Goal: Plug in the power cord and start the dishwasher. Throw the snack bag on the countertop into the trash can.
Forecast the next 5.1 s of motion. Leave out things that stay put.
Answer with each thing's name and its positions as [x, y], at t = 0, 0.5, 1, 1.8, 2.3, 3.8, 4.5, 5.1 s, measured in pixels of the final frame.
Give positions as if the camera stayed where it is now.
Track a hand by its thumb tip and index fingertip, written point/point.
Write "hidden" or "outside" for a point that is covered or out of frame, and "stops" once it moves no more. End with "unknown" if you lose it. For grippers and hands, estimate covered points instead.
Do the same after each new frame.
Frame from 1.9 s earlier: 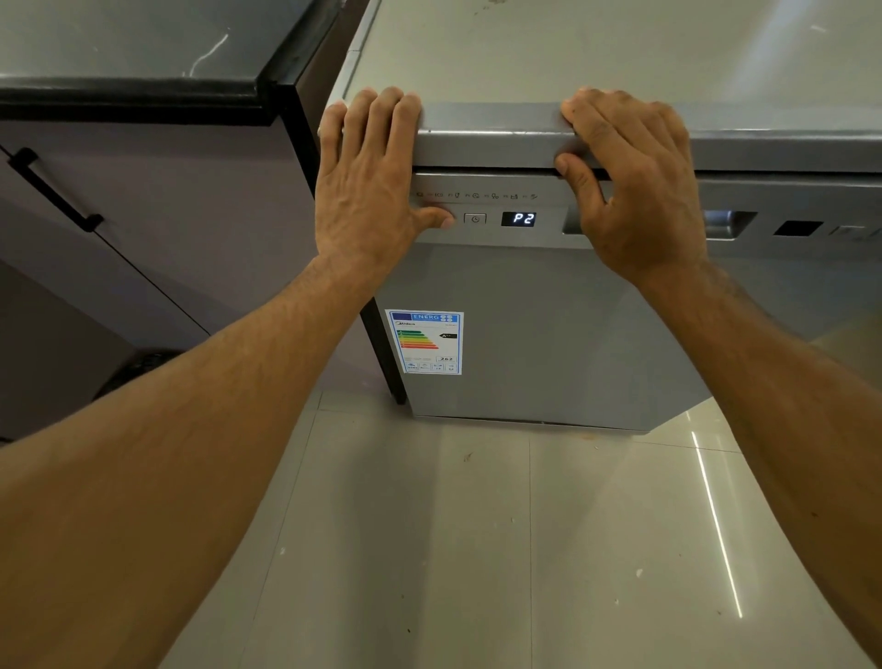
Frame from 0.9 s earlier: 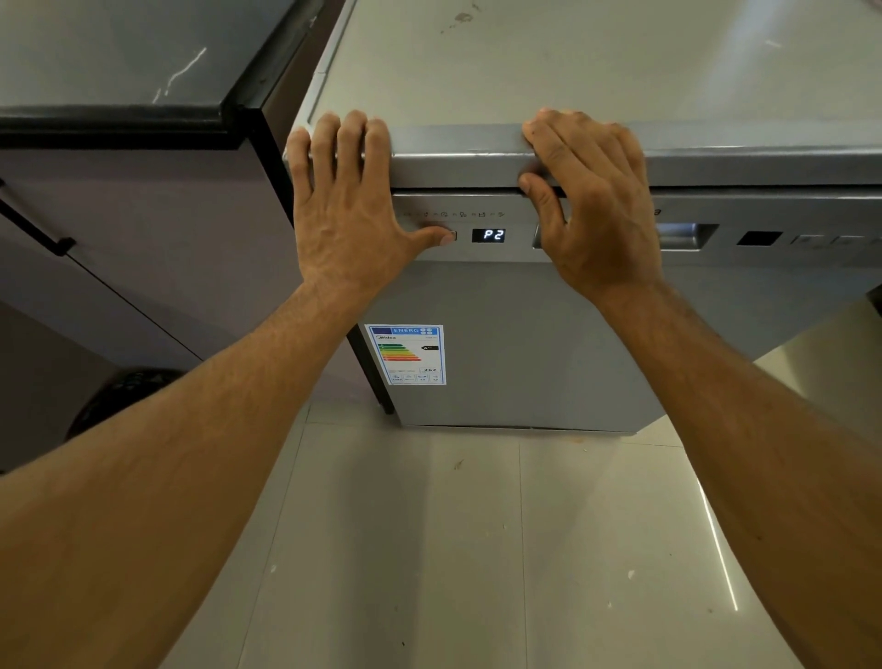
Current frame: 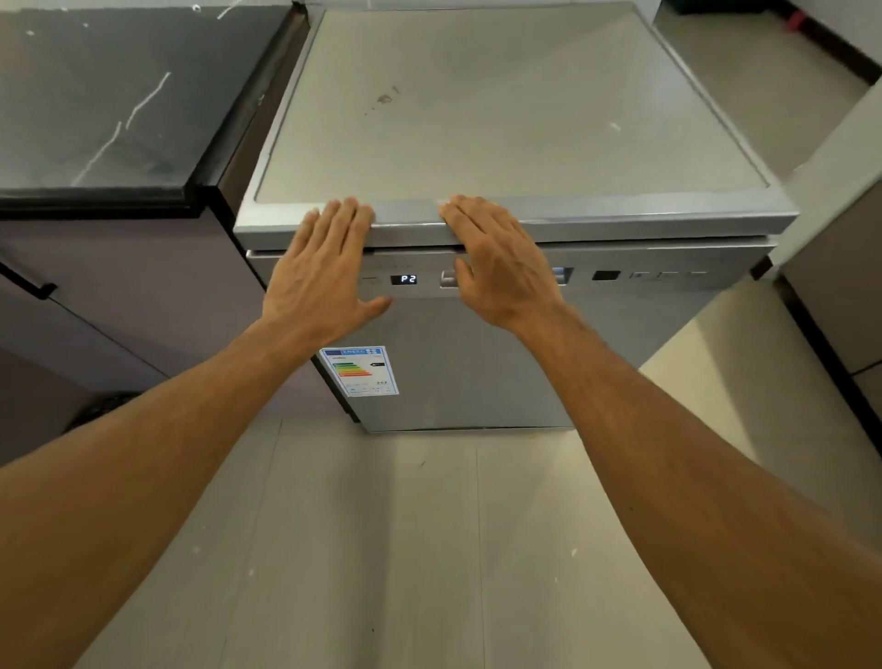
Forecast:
left hand: [394, 296]/[363, 198] [483, 280]/[471, 199] [553, 279]/[544, 194] [560, 277]/[539, 195] [545, 289]/[546, 191] [151, 256]/[165, 157] outside outside
right hand: [474, 258]/[454, 203] [638, 279]/[641, 211] [690, 283]/[725, 187] [688, 270]/[726, 190] [725, 282]/[733, 185] [417, 227]/[428, 185] outside/[0, 204] outside

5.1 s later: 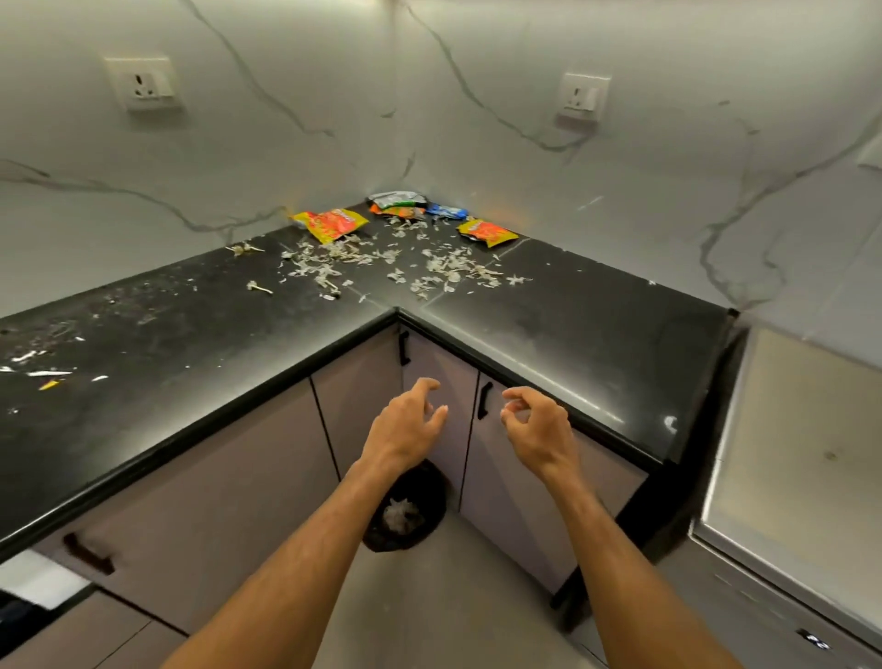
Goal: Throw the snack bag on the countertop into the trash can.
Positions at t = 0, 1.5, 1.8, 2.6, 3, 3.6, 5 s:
yellow and red Bingo snack bag: [488, 232] [488, 232] [488, 232] [490, 231] [443, 221] [383, 228] [341, 235]
yellow and red Bingo snack bag with torn corner: [329, 223] [329, 223] [329, 223] [329, 223] [329, 223] [329, 223] [353, 207]
left hand: [447, 404]/[438, 378] [411, 262]/[408, 254] [413, 246]/[409, 239] [412, 245]/[410, 238] [416, 224]/[411, 229] [386, 222]/[387, 224] [335, 231]/[333, 228]
right hand: [505, 409]/[504, 392] [467, 262]/[464, 258] [480, 244]/[478, 231] [493, 239]/[491, 243] [455, 229]/[449, 228] [393, 234]/[389, 228] [372, 212]/[373, 211]

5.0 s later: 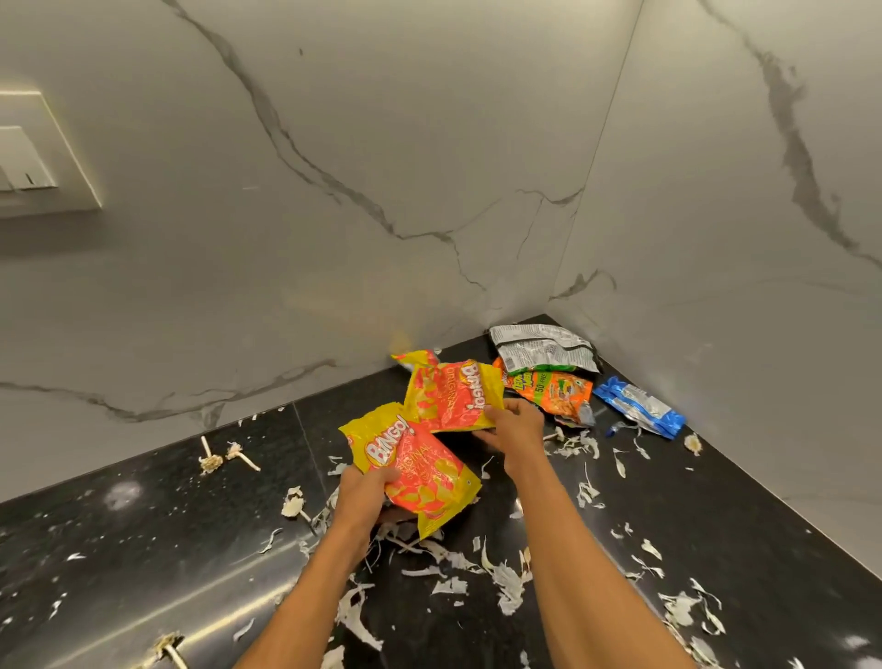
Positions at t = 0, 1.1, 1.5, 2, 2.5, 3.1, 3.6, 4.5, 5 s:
yellow and red Bingo snack bag: [412, 466] [419, 541] outside outside outside outside outside outside outside
yellow and red Bingo snack bag with torn corner: [452, 393] [467, 512] [464, 662] outside outside outside outside outside outside
left hand: [398, 470]/[395, 464] [444, 544]/[428, 524] outside/[427, 662] outside outside outside outside outside outside
right hand: [486, 411]/[490, 409] [506, 574]/[534, 554] outside/[494, 648] outside outside outside outside outside outside

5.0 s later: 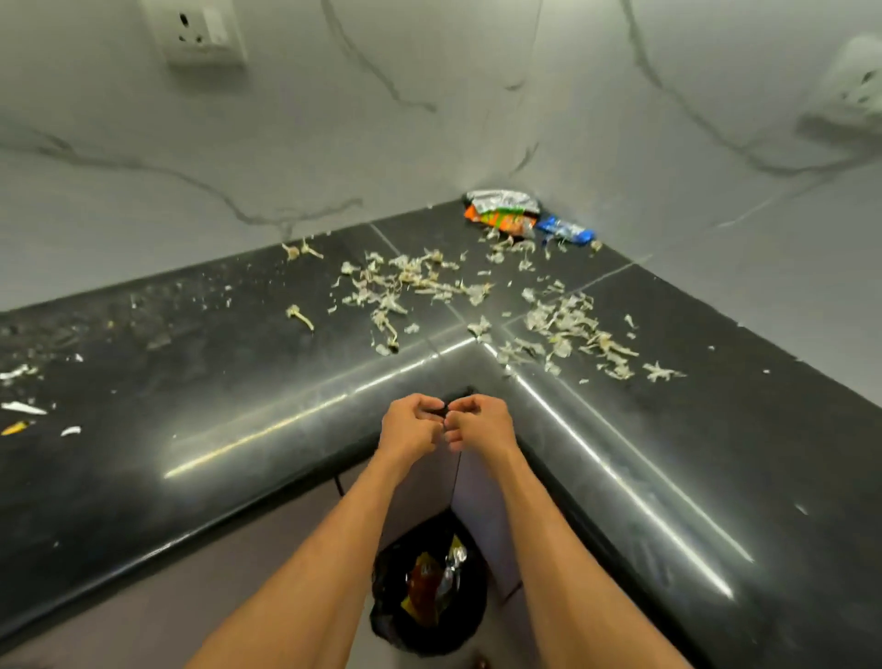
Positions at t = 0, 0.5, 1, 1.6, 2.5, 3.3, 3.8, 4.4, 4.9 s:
left hand: [435, 434]/[443, 411] [464, 335]/[464, 324] [462, 292]/[464, 282] [483, 254]/[487, 245] [497, 228]/[500, 219] [490, 223]/[483, 213] [509, 204]/[497, 198] [496, 232]/[501, 214] [493, 229]/[502, 219]
right hand: [453, 426]/[448, 417] [493, 340]/[490, 330] [500, 304]/[496, 293] [519, 266]/[517, 258] [518, 222]/[521, 214] [514, 214]/[512, 216] [516, 221]/[511, 216] [549, 226]/[548, 225] [555, 235]/[564, 226]

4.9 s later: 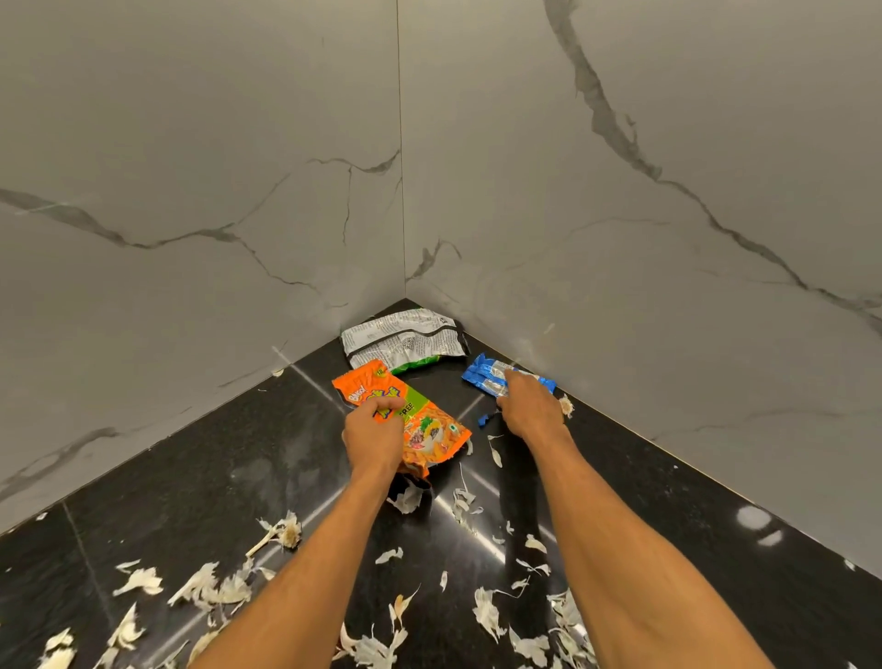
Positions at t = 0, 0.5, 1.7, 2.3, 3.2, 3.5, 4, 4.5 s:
orange snack bag: [407, 415] [409, 415] [377, 421] [364, 425] [358, 461] [284, 481] outside outside
small blue wrapper: [504, 378] [475, 372] [368, 400] [359, 405] [346, 442] [324, 526] outside outside
silver, black and green snack bag: [402, 339] [402, 339] [401, 341] [419, 358] [395, 434] [397, 486] outside outside
left hand: [392, 424]/[405, 403] [393, 435]/[412, 404] [345, 398]/[348, 390] [335, 402]/[338, 392] [355, 462]/[358, 438] [296, 479]/[368, 476] outside/[169, 648] outside
right hand: [498, 398]/[508, 373] [495, 397]/[487, 383] [427, 366]/[414, 348] [419, 376]/[412, 361] [404, 466]/[400, 483] [348, 555]/[358, 571] outside/[436, 638] outside

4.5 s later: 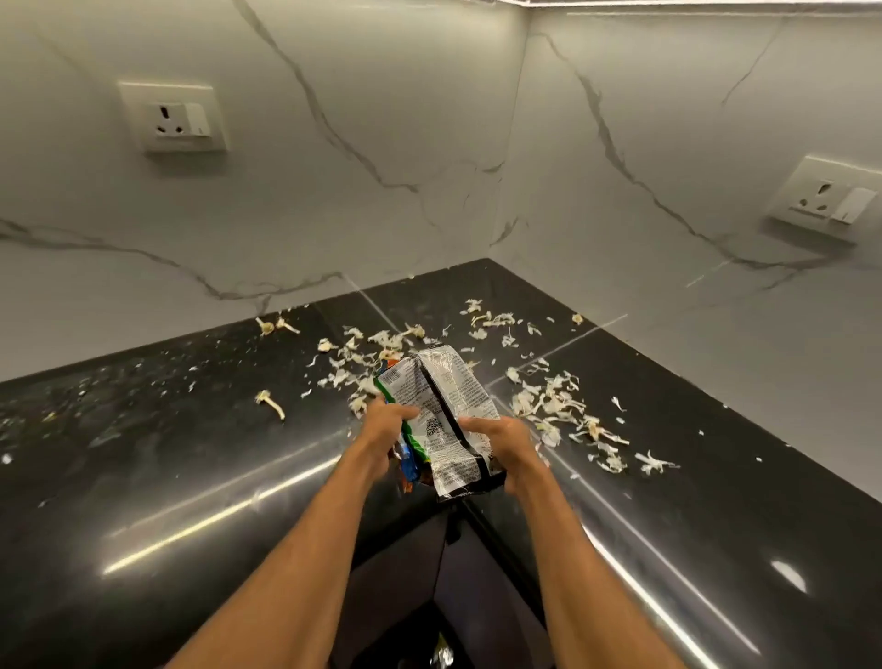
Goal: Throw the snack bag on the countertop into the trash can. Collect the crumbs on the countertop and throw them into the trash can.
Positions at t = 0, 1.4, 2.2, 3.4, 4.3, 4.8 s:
orange snack bag: [401, 472] outside hidden hidden hidden hidden
small blue wrapper: [409, 462] outside hidden hidden hidden hidden
silver, black and green snack bag: [441, 418] outside outside outside stops
left hand: [417, 414]/[419, 401] outside outside outside/[408, 657] [459, 526]/[458, 502] [437, 469]/[441, 451]
right hand: [458, 428]/[460, 423] outside/[456, 665] outside outside/[423, 661] [504, 532]/[502, 504] [503, 490]/[549, 459]

